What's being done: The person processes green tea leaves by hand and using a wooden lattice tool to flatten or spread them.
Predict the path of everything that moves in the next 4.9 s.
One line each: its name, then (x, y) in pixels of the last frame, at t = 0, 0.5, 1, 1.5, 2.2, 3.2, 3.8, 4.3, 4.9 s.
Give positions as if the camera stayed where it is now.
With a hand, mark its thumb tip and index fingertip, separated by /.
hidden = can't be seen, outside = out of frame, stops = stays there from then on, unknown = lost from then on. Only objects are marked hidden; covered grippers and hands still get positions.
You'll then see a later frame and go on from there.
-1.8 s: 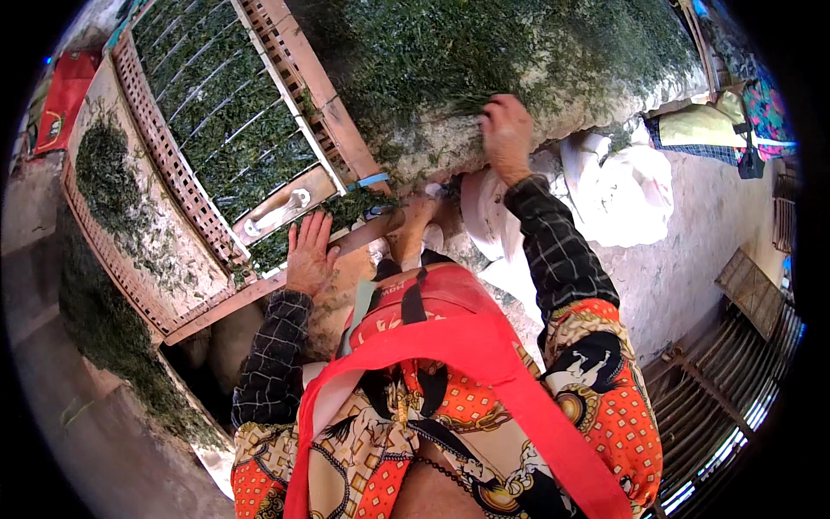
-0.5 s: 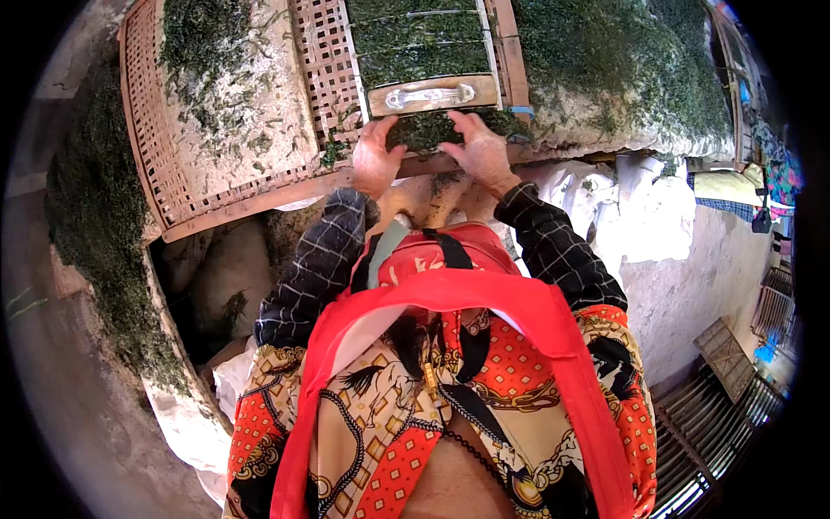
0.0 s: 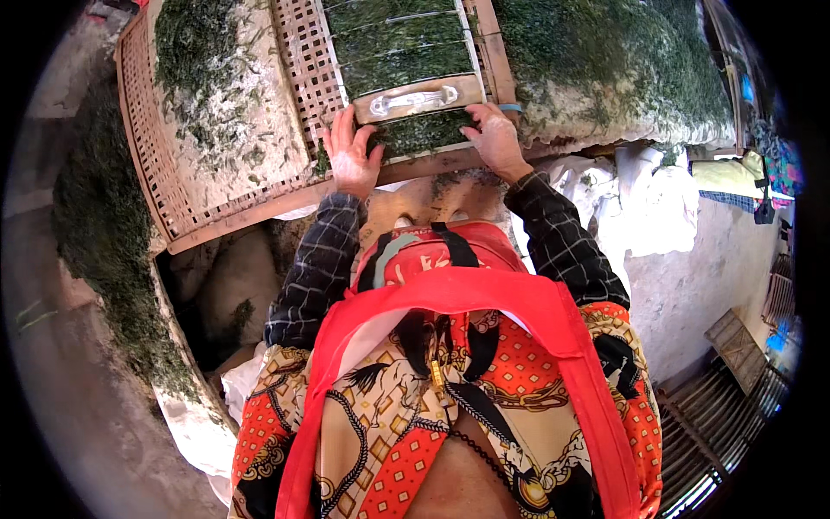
left hand: (379, 147)/(376, 127) (354, 171)/(352, 138) (349, 152)/(347, 142) (360, 139)/(346, 116) (403, 170)/(397, 138) (413, 175)/(406, 133) (470, 174)/(475, 136) (474, 170)/(482, 137) (469, 161)/(472, 143)
right hand: (467, 130)/(469, 112) (390, 170)/(382, 142) (382, 179)/(370, 149) (383, 175)/(374, 151) (518, 113)/(525, 96) (468, 134)/(471, 113) (504, 139)/(503, 112) (465, 128)/(466, 118) (464, 132)/(475, 113)

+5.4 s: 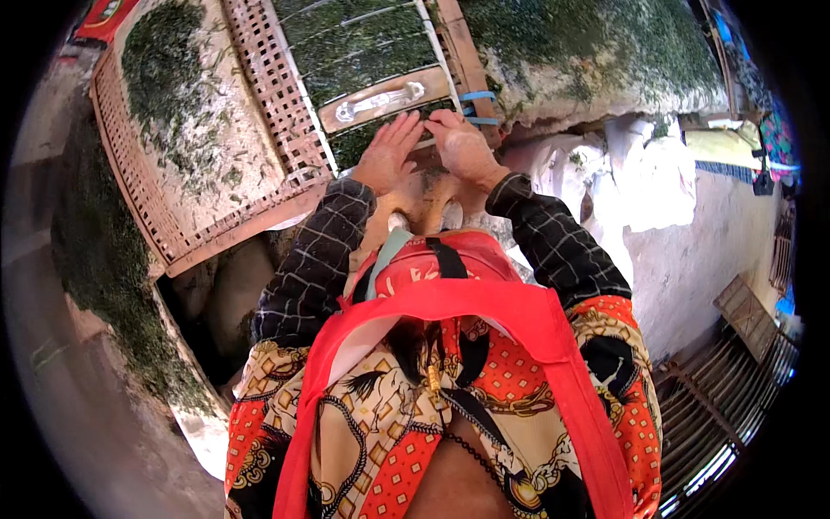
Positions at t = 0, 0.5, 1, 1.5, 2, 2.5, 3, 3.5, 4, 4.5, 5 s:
wooden float with metal handle: (381, 100) (386, 114) (391, 126) (544, 54) (556, 57) stops
ladder-like metal mould frame: (350, 29) (350, 29) (350, 29) (350, 29) (350, 29) (350, 29) (350, 29) (350, 29) (350, 29) (350, 29) outside
flat beige board topped with leaves: (184, 84) (184, 84) (184, 84) (184, 84) (184, 84) (171, 87) (150, 105) (145, 154) (136, 147) stops
left hand: (413, 161)/(423, 123) (345, 160)/(328, 130) (347, 167)/(319, 137) (283, 239)/(255, 230) (184, 202)/(176, 205) (161, 205)/(180, 202) (138, 212)/(147, 227) (143, 245)/(151, 253) (136, 180)/(139, 173) (348, 126)/(353, 133) (331, 89)/(333, 121)
right hand: (439, 138)/(429, 124) (380, 127)/(368, 112) (380, 138)/(373, 123) (551, 61)/(554, 55) (276, 129)/(280, 103) (272, 103)/(291, 103) (217, 112)/(249, 115) (173, 163)/(198, 166) (442, 69)/(458, 60) (469, 74)/(474, 80) (477, 36)/(462, 52)

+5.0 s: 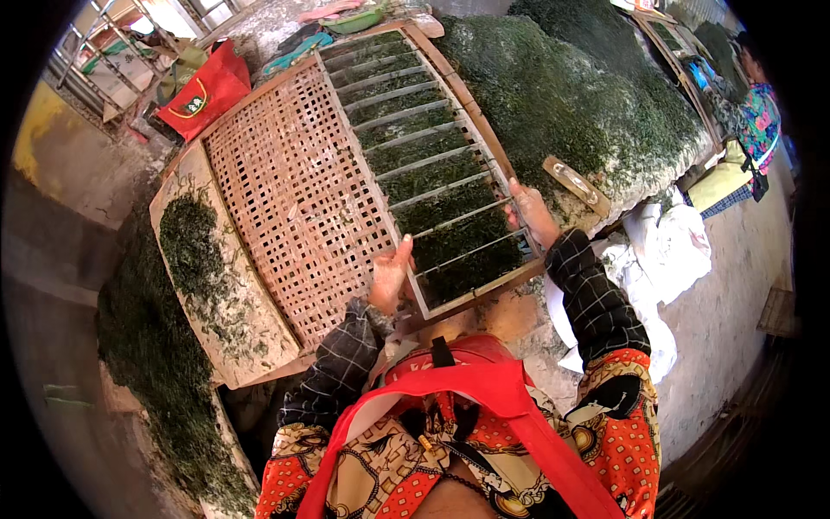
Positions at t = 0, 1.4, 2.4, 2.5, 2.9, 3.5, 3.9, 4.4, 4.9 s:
ladder-like metal mould frame: (418, 153) (328, 177) (302, 180) stops
flat beige board topped with leaves: (218, 266) (218, 266) (214, 277) (215, 277) (234, 270) (229, 272) (230, 282) (297, 201) (440, 121)
left hand: (407, 241)/(409, 268) (285, 241)/(295, 269) (295, 293)/(293, 297) (281, 305)/(282, 308) (223, 342)/(219, 339) (206, 346)/(216, 352) (194, 359)/(202, 356) (232, 337)/(240, 326) (367, 220)/(381, 225)
right hand: (512, 182)/(501, 196) (414, 200)/(402, 175) (336, 284)/(331, 277) (334, 281)/(332, 273) (174, 262)/(177, 259) (276, 314)/(281, 295) (272, 272)/(286, 281) (388, 200)/(387, 217) (540, 124)/(539, 144)

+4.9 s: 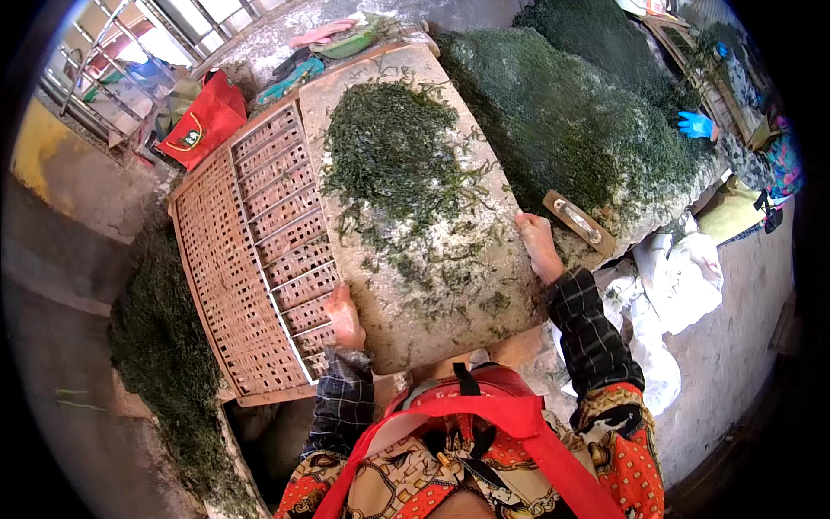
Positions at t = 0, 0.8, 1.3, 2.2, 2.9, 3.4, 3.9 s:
wooden float with metal handle: (578, 223) (575, 219) (492, 227) (446, 230) (423, 288) hidden hidden
flat beige board topped with leaves: (418, 201) (417, 183) stops
left hand: (344, 286)/(356, 290) (416, 253)/(402, 227) (423, 253)/(408, 226) (388, 367)/(378, 331) (262, 386)/(247, 385) (218, 402)/(210, 402) (204, 360)/(183, 346)
right hand: (519, 211)/(516, 228) (572, 224)/(580, 213) (499, 241)/(507, 231) (459, 231)/(465, 211) (256, 263)/(259, 254) (256, 258)/(253, 240) (253, 260)/(249, 243)

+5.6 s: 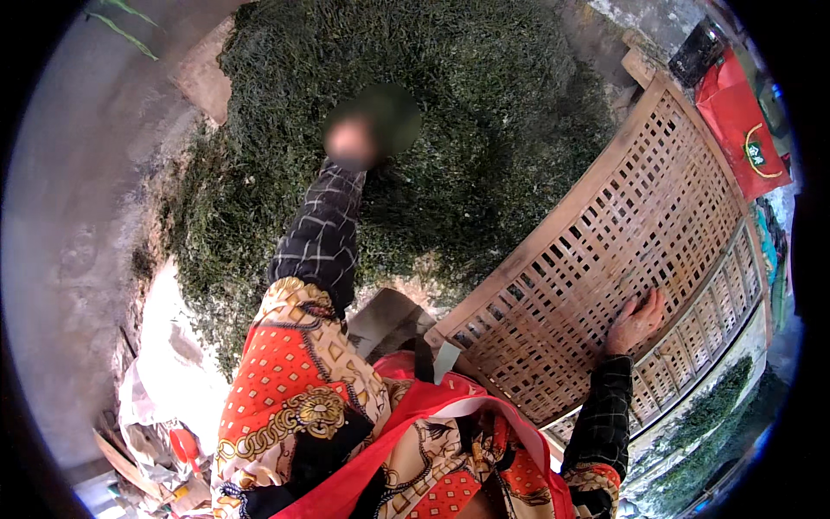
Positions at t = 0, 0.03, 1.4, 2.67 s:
large bunch of green leaves: (405, 145) (404, 146) (416, 162) (417, 151)
left hand: (364, 138)/(358, 118) (365, 141)/(362, 120) (369, 150)/(358, 125) (386, 133)/(390, 118)

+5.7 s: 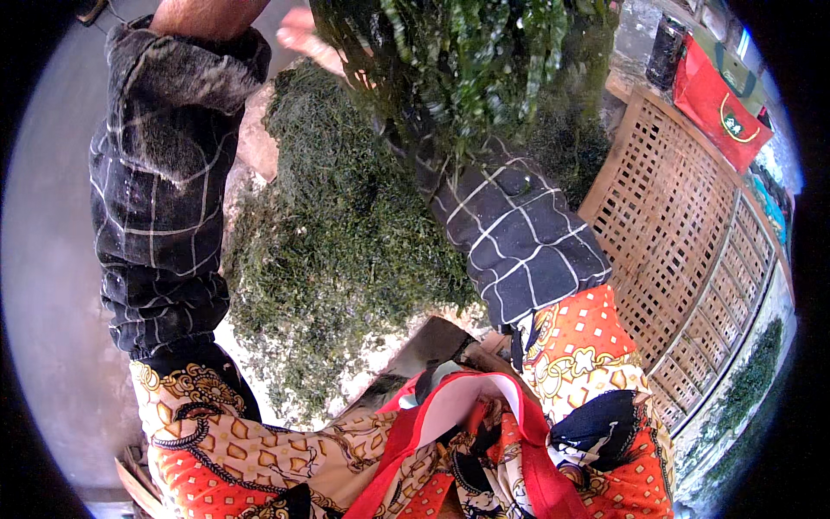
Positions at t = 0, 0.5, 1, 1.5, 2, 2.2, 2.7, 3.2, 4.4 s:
large bunch of green leaves: (473, 58) (462, 67) (446, 80) (420, 101) (461, 114) (476, 152) (467, 172) (467, 135) (458, 222)
right hand: (274, 99)/(291, 93) (431, 190)/(435, 204) outside (520, 137)/(519, 134) (523, 94)/(496, 92) (522, 173)/(465, 173) (476, 220)/(497, 241) (503, 138)/(484, 142) (485, 5)/(472, 18)

